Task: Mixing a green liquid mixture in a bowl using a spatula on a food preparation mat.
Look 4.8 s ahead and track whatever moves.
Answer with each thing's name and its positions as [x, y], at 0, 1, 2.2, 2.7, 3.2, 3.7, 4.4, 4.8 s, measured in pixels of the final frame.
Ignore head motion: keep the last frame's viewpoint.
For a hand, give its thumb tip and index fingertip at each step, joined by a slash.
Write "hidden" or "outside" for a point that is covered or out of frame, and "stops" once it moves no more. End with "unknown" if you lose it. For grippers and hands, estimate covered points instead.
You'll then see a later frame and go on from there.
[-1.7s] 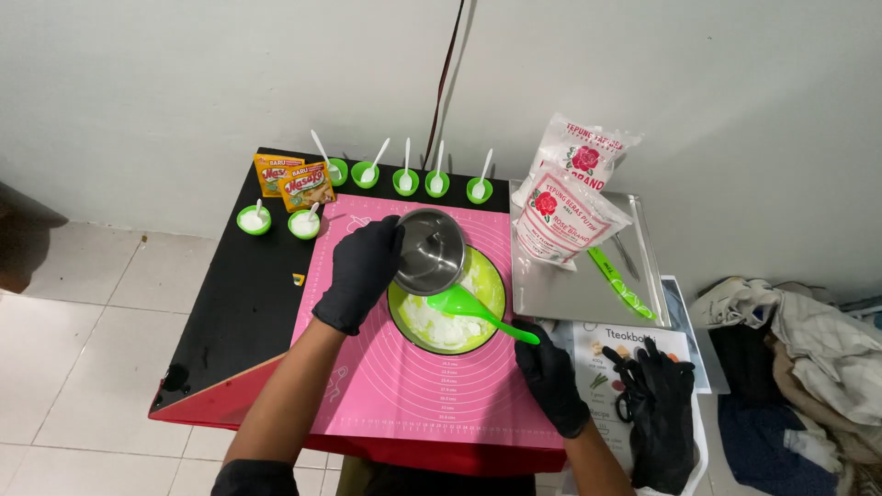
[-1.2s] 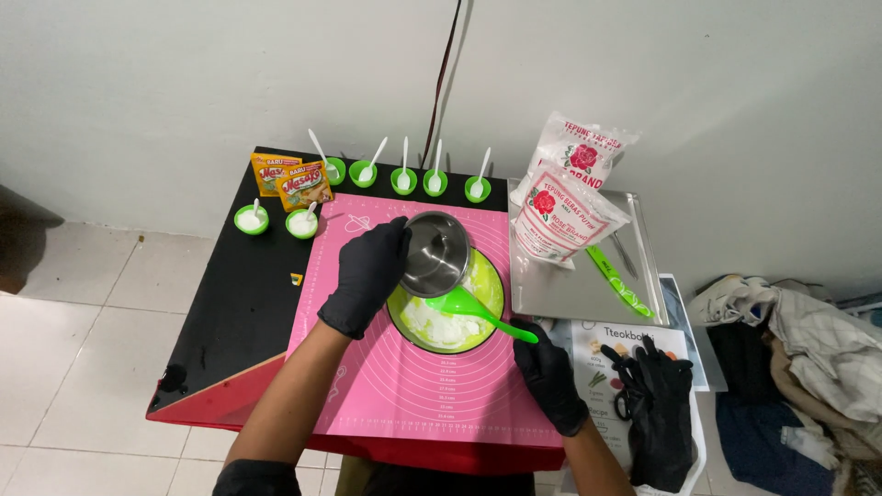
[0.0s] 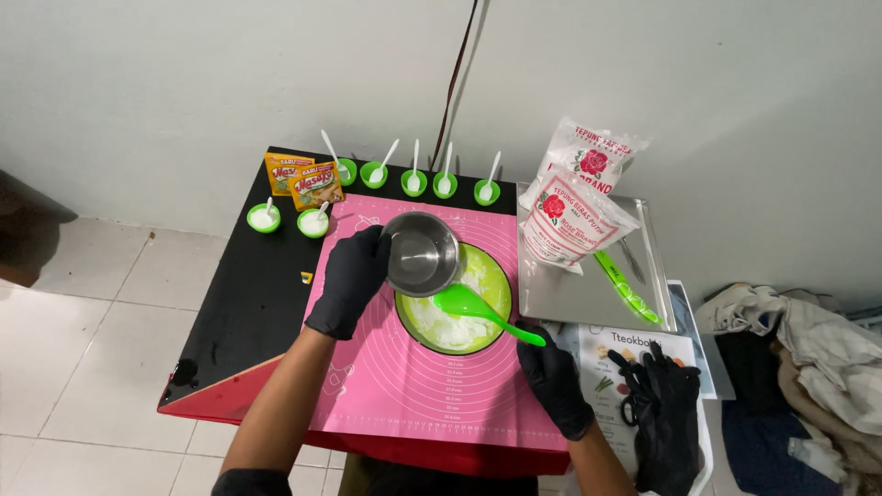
stainless steel bowl: [419, 254] [435, 258] [241, 287] [233, 293] stops
large green plastic spoon: [481, 309] [481, 309] [481, 309] [476, 309] [476, 299] [487, 309] [494, 282] [484, 266]
left hand: [386, 236]/[385, 250] [403, 242]/[407, 235] [202, 296]/[211, 302] [193, 301]/[199, 302] [403, 255]/[388, 243] [411, 255]/[414, 259] [406, 259]/[421, 256] [407, 256]/[419, 245]
right hand: [524, 346]/[525, 324] [522, 346]/[522, 324] [537, 334]/[542, 310] [503, 336]/[494, 313] [498, 319]/[482, 300] [507, 331]/[498, 303] [498, 297]/[515, 306] [495, 286]/[491, 267]

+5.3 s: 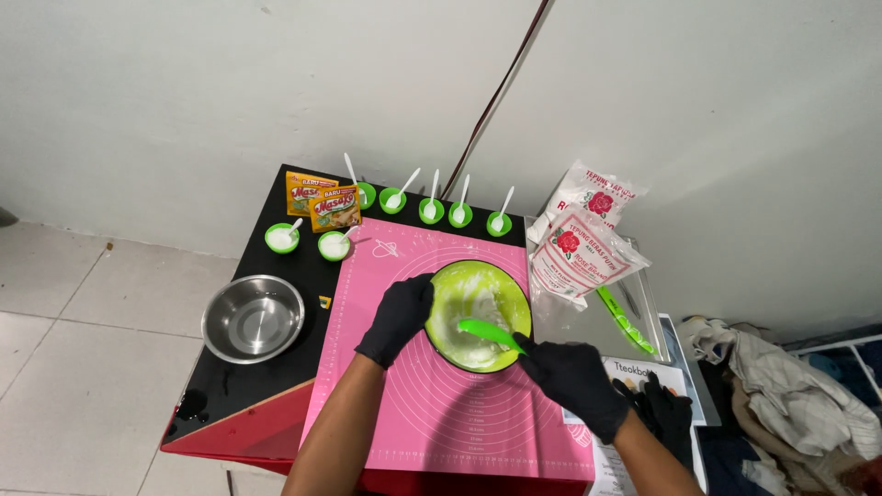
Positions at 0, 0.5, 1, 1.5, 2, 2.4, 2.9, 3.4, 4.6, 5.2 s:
large green plastic spoon: [502, 336] [522, 317] [519, 320] [519, 318] [521, 300] [514, 300] [532, 330] [515, 332] [517, 359] [499, 340]
right hand: [524, 360]/[514, 334] [544, 348]/[540, 320] [537, 349]/[551, 352] [542, 348]/[540, 320] [533, 324]/[550, 326] [530, 330]/[539, 333] [540, 344]/[544, 336] [527, 343]/[528, 331] [544, 372]/[533, 351] [523, 359]/[512, 337]

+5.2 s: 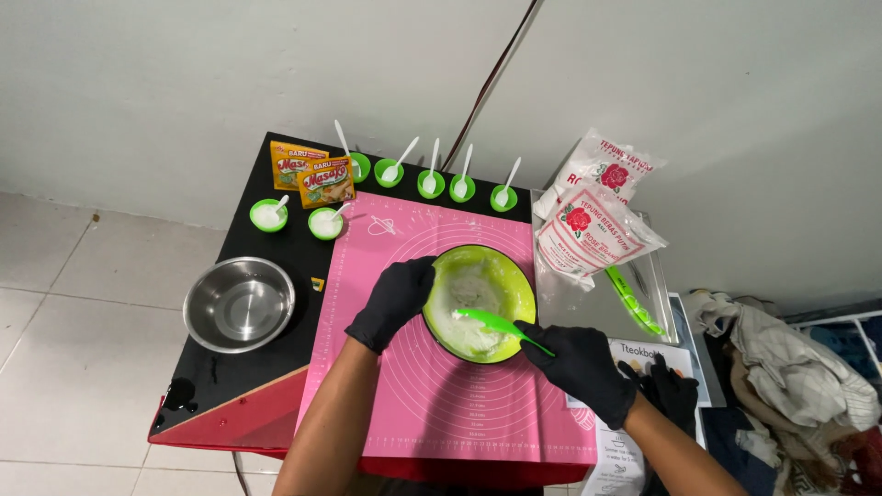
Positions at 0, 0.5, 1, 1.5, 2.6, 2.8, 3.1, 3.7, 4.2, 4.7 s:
large green plastic spoon: [503, 325] [527, 329] [522, 349] [508, 340] [533, 318] [533, 317] [531, 309] [527, 306] [515, 290] [519, 290]
left hand: [433, 270]/[441, 264] [434, 272]/[438, 261] [432, 272]/[441, 262] [432, 271]/[442, 260] [437, 259]/[434, 261] [430, 266]/[431, 270] [413, 311]/[416, 321] [421, 289]/[414, 296] [431, 284]/[427, 269] [433, 283]/[438, 281]
right hand: [527, 345]/[517, 323] [545, 350]/[544, 336] [549, 368]/[538, 346] [539, 365]/[524, 339] [550, 342]/[547, 318] [550, 342]/[547, 318] [547, 334]/[547, 308] [549, 335]/[546, 311] [543, 320]/[554, 320] [533, 318]/[537, 302]

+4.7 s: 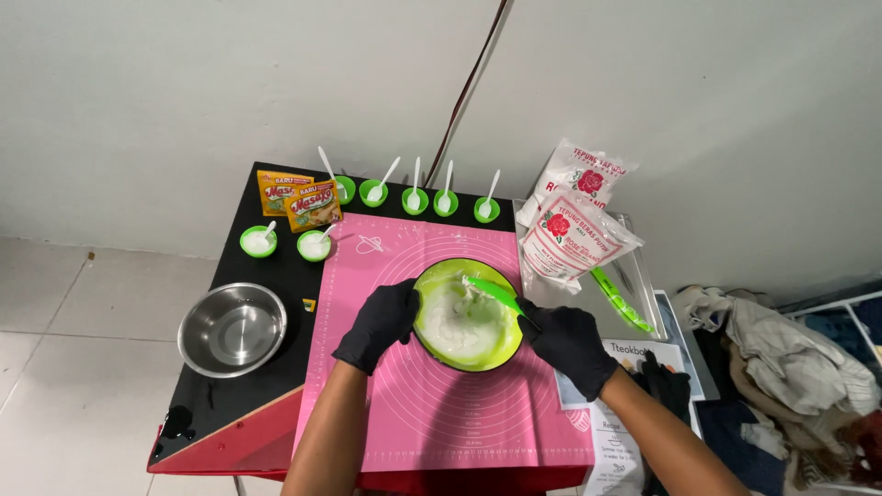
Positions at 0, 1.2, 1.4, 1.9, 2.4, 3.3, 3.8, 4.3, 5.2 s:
large green plastic spoon: [504, 296] [493, 285] [496, 294] [501, 319] [500, 294] [513, 327] [490, 288] [512, 326] [492, 295]
left hand: [419, 295]/[424, 293] [418, 294]/[423, 290] [420, 292]/[425, 289] [414, 288]/[424, 288] [420, 296]/[421, 287] [414, 312]/[412, 317] [424, 305]/[416, 304] [419, 306]/[423, 291] [420, 303]/[422, 288]
right hand: [520, 323]/[523, 306] [506, 315]/[512, 313] [507, 320]/[513, 304] [525, 345]/[516, 318] [521, 329]/[521, 329] [528, 347]/[530, 335] [528, 317]/[506, 295] [536, 356]/[532, 340] [505, 323]/[509, 298]

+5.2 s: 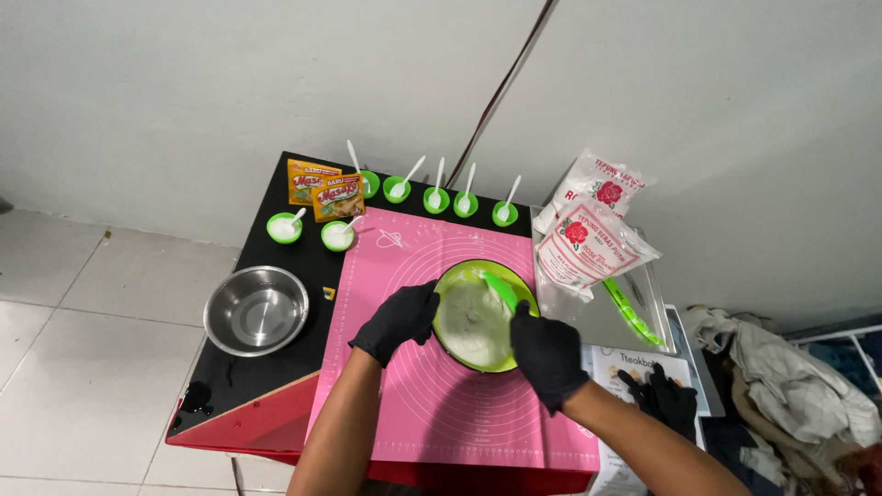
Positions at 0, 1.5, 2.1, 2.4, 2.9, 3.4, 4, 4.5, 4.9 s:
large green plastic spoon: [509, 296] [480, 332] [523, 337] [530, 332] [530, 332] [527, 315] [517, 313] [529, 329] [524, 355]
right hand: [520, 325]/[525, 301] [519, 349]/[492, 328] [555, 363]/[540, 342] [552, 351]/[548, 338] [551, 341]/[549, 337] [541, 325]/[537, 327] [549, 336]/[537, 320] [554, 353]/[548, 330] [551, 376]/[538, 352]

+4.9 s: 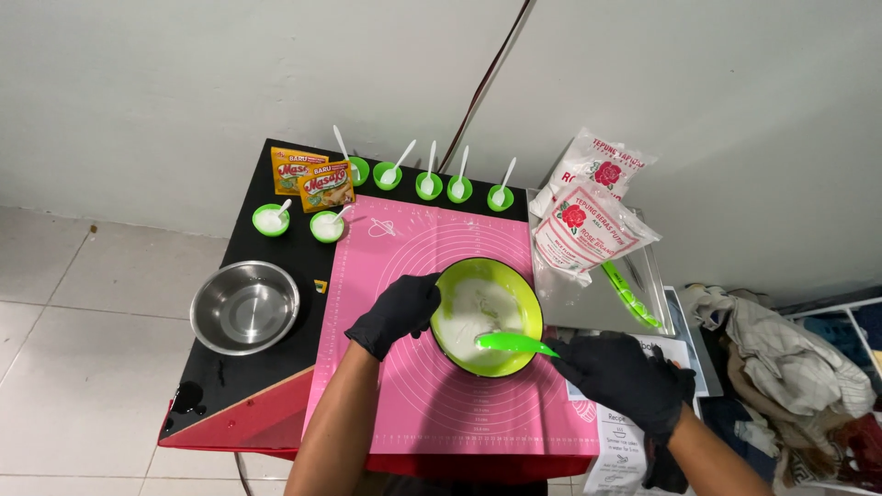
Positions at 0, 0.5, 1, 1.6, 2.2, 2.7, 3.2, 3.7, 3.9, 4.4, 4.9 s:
large green plastic spoon: [524, 343] [514, 325] [513, 329] [537, 325] [500, 327] [532, 345] [537, 295] [498, 322] [499, 337] [533, 350] [527, 315]
left hand: [431, 289]/[452, 278] [439, 295]/[442, 278] [442, 300]/[449, 284] [434, 293]/[455, 292] [442, 300]/[449, 282] [443, 301]/[448, 285] [448, 299]/[454, 281] [446, 300]/[451, 281] stops
right hand: [553, 364]/[538, 340] [530, 336]/[535, 332] [530, 344]/[530, 334] [572, 357]/[562, 328] [523, 343]/[524, 342] [561, 358]/[566, 354] [561, 328]/[572, 321] [524, 343]/[520, 335] [527, 356]/[526, 350] [567, 361]/[569, 353] [549, 336]/[578, 333]

